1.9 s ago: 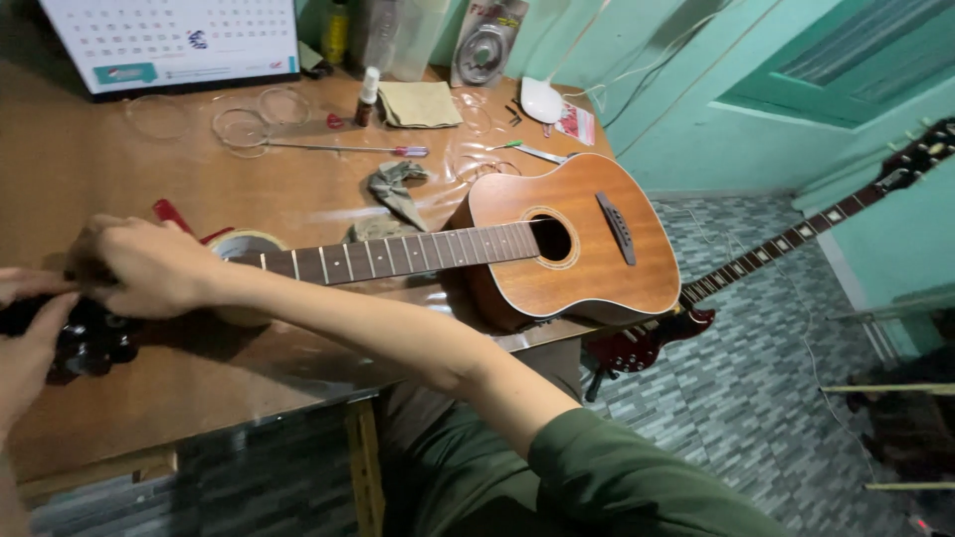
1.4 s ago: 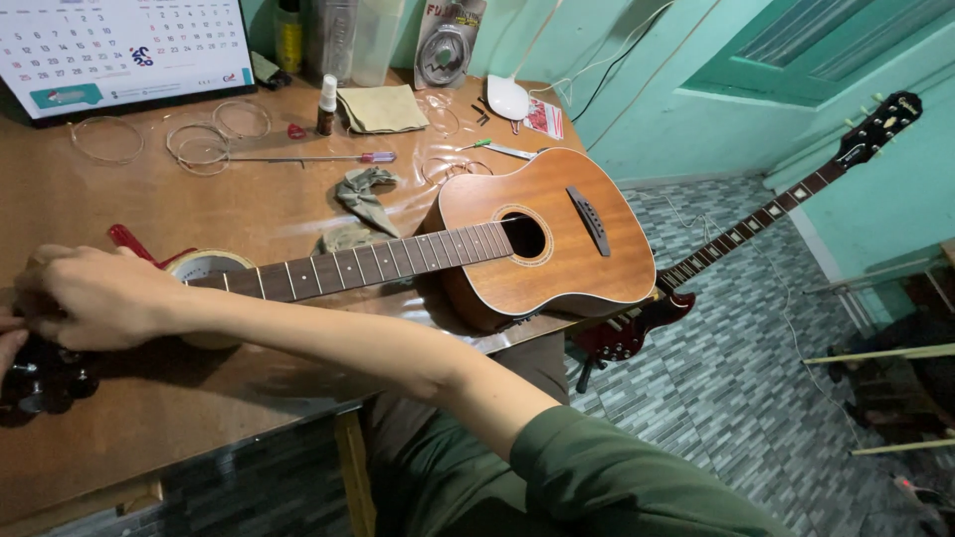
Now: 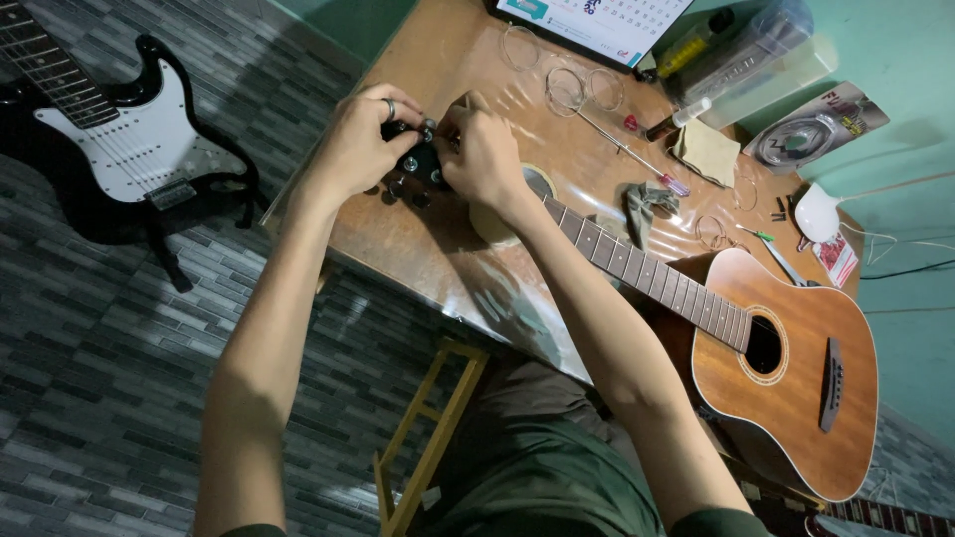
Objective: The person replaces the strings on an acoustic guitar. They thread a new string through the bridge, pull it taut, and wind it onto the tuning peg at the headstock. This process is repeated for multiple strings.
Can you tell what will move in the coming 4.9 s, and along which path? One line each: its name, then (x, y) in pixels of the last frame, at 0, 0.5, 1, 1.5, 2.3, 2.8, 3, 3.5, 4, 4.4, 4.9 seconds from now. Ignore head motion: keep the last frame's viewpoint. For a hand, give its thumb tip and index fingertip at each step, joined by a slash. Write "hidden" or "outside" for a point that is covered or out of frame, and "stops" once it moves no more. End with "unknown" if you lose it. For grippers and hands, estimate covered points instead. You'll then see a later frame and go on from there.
thin steel guitar string: (439, 134) (430, 124) (411, 123) (426, 132) (428, 139) (449, 135) (504, 172) (502, 178) (495, 179) (467, 156) (471, 157)
left hand: (418, 132)/(423, 130) (414, 134)/(421, 124) (397, 128)/(409, 125) (423, 148)/(427, 128) (482, 170)/(468, 189) (464, 169)/(460, 182) (470, 167)/(467, 181) (469, 163)/(464, 184) (465, 160)/(461, 177) (407, 117)/(413, 105) (432, 133)/(433, 133)
right hand: (442, 141)/(443, 139) (440, 154)/(439, 145) (422, 153)/(420, 135) (432, 138)/(422, 128) (425, 130)/(438, 139) (427, 111)/(432, 108) (514, 174)/(512, 160) (511, 197)/(510, 182) (505, 216)/(503, 179) (525, 218)/(498, 174) (510, 216)/(498, 182)

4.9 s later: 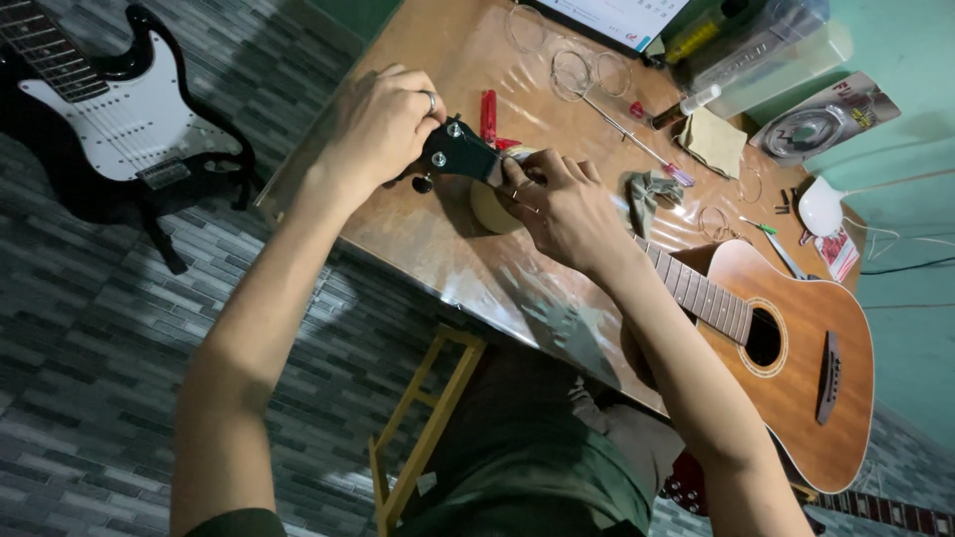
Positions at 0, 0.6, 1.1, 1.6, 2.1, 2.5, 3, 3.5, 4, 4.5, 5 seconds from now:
left hand: (438, 118)/(438, 118) (422, 112)/(421, 108) (436, 118)/(424, 113) (424, 80)/(426, 101) (439, 124)/(443, 118) (439, 118)/(436, 123) (436, 118)/(439, 121) (422, 116)/(425, 127) (422, 113)/(425, 125) (416, 91)/(427, 81) (434, 121)/(439, 117)
right hand: (517, 206)/(505, 171) (514, 211)/(511, 188) (515, 208)/(504, 163) (511, 208)/(506, 169) (512, 207)/(506, 170) (515, 209)/(505, 166) (516, 215)/(522, 203) (503, 156)/(490, 152) (476, 156)/(497, 144) (480, 142)/(493, 144) (482, 147)/(494, 144)

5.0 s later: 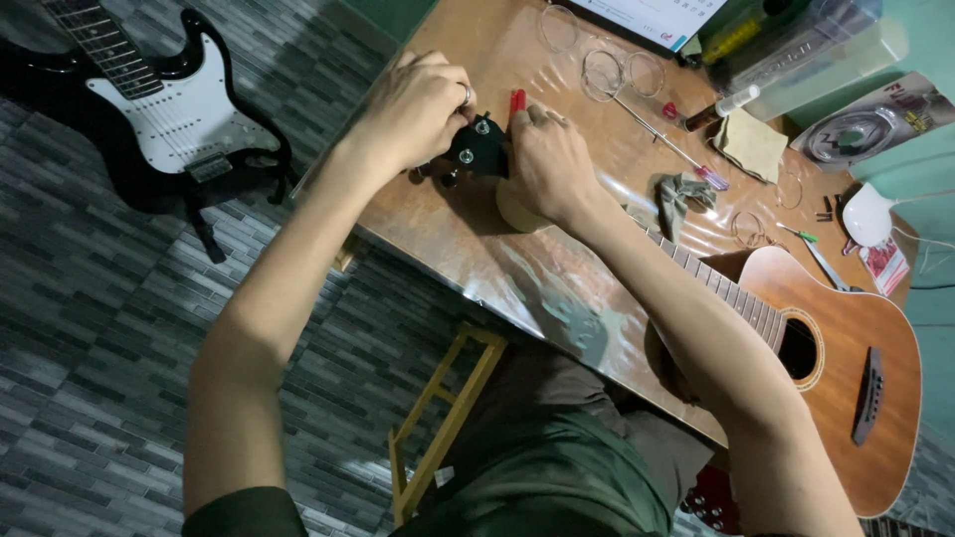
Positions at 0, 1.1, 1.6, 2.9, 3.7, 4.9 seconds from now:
thin steel guitar string: (497, 134) (496, 134) (496, 135) (493, 136) (495, 138) (481, 124)
left hand: (463, 118)/(469, 115) (479, 87)/(443, 94) (476, 109)/(458, 83) (468, 113)/(455, 103) (448, 118)/(450, 110) (451, 112)/(453, 118)
right hand: (510, 145)/(522, 142) (521, 143)/(523, 142) (511, 145)/(522, 137) (508, 145)/(519, 138) (508, 149)/(519, 140) (484, 132)/(494, 112)

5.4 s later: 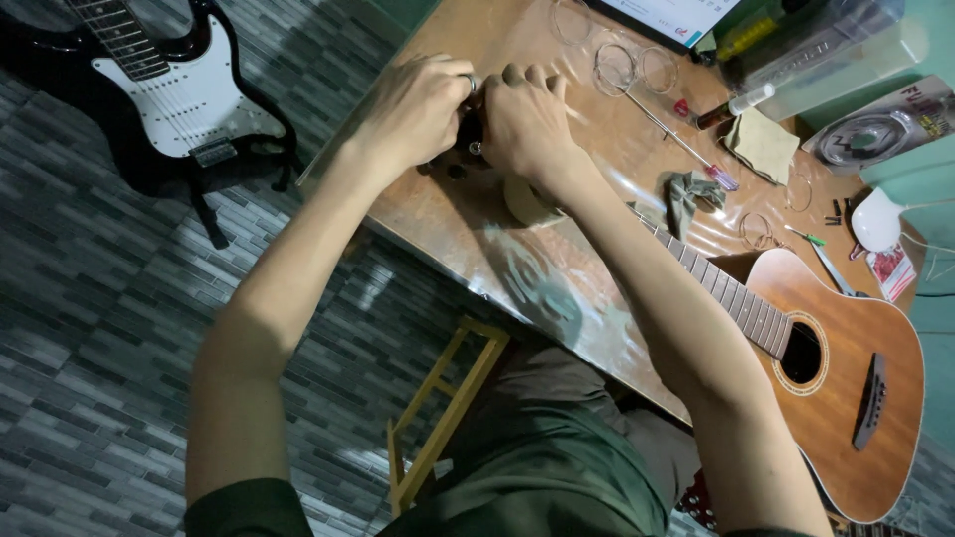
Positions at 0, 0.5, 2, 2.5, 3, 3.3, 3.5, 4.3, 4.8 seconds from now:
left hand: (445, 96)/(447, 113) (458, 99)/(462, 92) (489, 92)/(478, 89) (467, 93)/(483, 95) (486, 94)/(476, 96) (483, 99)/(478, 92) (481, 101)/(470, 85) (481, 95)/(478, 104) (481, 95)/(474, 83)

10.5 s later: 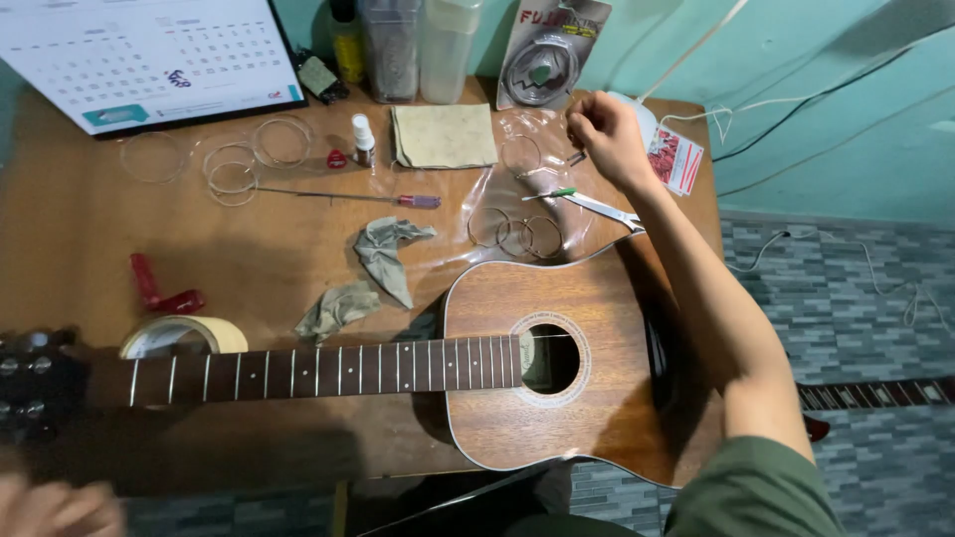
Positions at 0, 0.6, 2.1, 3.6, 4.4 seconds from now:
thin steel guitar string: (455, 500) outside outside (533, 270) (540, 277)
black bridge pin: (575, 142) outside outside hidden (659, 98)
left hand: (1, 531)/outside outside outside (439, 434)/(469, 434) (430, 441)/(444, 478)
right hand: (575, 119)/(575, 127) outside outside (582, 94)/(589, 97) (664, 79)/(663, 91)

